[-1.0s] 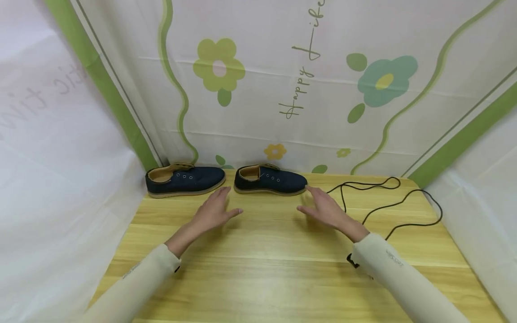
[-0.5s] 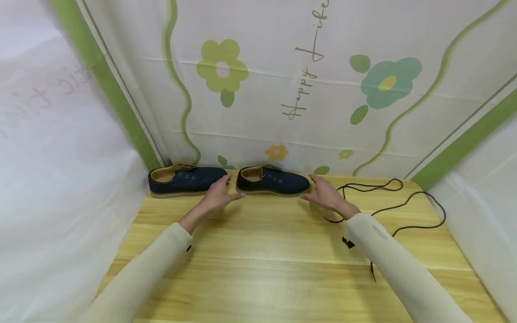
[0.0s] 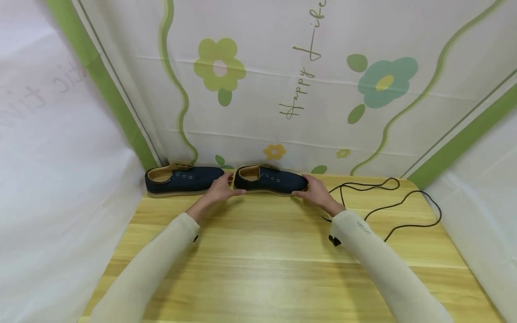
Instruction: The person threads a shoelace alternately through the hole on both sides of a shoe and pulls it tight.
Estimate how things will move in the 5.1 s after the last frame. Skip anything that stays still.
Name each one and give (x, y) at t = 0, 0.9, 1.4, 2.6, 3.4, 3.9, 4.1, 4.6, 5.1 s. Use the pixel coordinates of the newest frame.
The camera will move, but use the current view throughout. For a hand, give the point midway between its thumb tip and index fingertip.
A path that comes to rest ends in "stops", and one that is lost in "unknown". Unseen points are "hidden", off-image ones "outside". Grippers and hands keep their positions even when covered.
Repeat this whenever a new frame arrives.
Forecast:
navy blue shoe: (271, 180) (271, 182) (268, 189) (268, 229) (267, 235) stops
left hand: (238, 182) (242, 179) (240, 188) (236, 230) (235, 238) (242, 233) (248, 230) (261, 232) (266, 234)
right hand: (298, 184) (297, 185) (297, 194) (301, 237) (303, 241) (320, 239) (335, 237) (360, 252) (366, 264)

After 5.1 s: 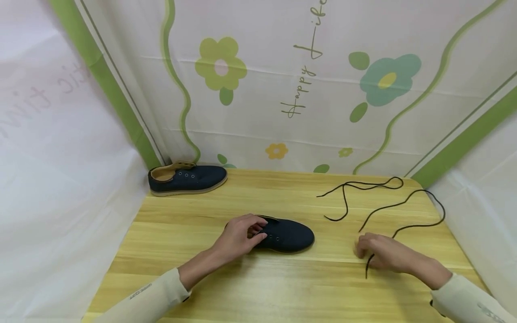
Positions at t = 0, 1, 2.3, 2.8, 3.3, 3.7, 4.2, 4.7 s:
black shoelace: (434, 197) (427, 200) (419, 225) (419, 229) (420, 232) (419, 233) (416, 235) (415, 235)
left hand: (267, 233) (274, 238) (275, 238) (274, 239) (272, 244) stops
right hand: (368, 263) (328, 247) (285, 250) (281, 247) (280, 244) (277, 244) (278, 241) (279, 237)

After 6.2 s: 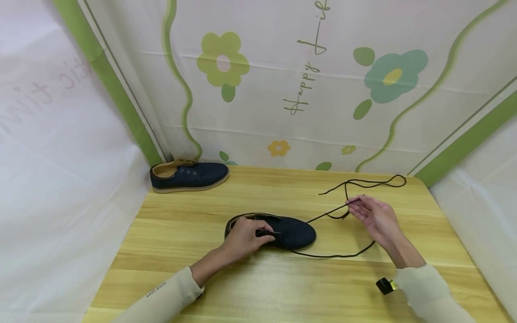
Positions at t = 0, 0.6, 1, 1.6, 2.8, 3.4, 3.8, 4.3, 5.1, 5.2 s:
black shoelace: (327, 257) (306, 256) (300, 261) stops
left hand: (275, 239) (275, 239) (275, 239) (275, 237) (274, 219) stops
right hand: (360, 199) (389, 198) (407, 195) (393, 188) (311, 211) (295, 220) (287, 221) (282, 223) (279, 220) (279, 218)

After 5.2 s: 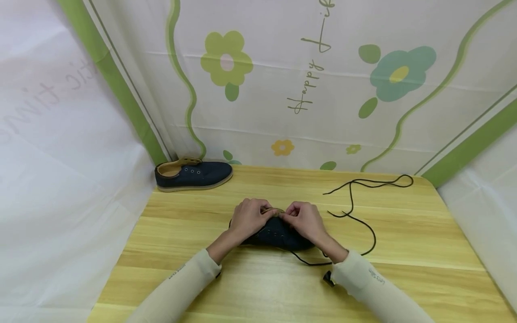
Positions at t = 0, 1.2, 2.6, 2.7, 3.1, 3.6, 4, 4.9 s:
black shoelace: (302, 261) (302, 260) (301, 261) (301, 261) (300, 260) (302, 253) (300, 251) (295, 249)
right hand: (283, 218) (279, 214) (344, 199) (350, 198) (379, 196) (396, 198) (412, 198) unknown

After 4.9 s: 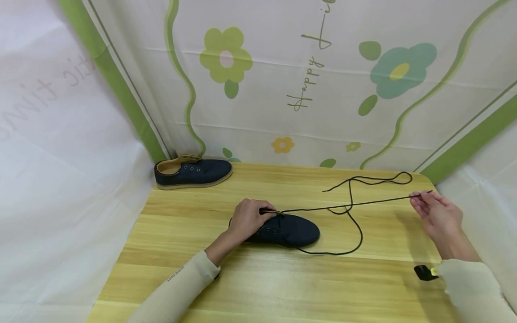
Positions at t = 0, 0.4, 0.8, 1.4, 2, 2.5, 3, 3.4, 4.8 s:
left hand: (276, 214) (276, 213) (274, 210) (273, 219) (274, 232) (271, 231) (269, 232) (269, 231) (268, 236)

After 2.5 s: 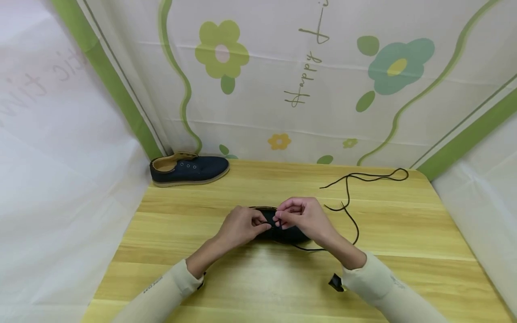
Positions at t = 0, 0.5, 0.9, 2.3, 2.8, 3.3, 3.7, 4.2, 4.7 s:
right hand: (277, 215) (274, 224) (277, 237) (271, 230) (270, 233) (272, 227) (276, 219) (281, 215) (286, 211)

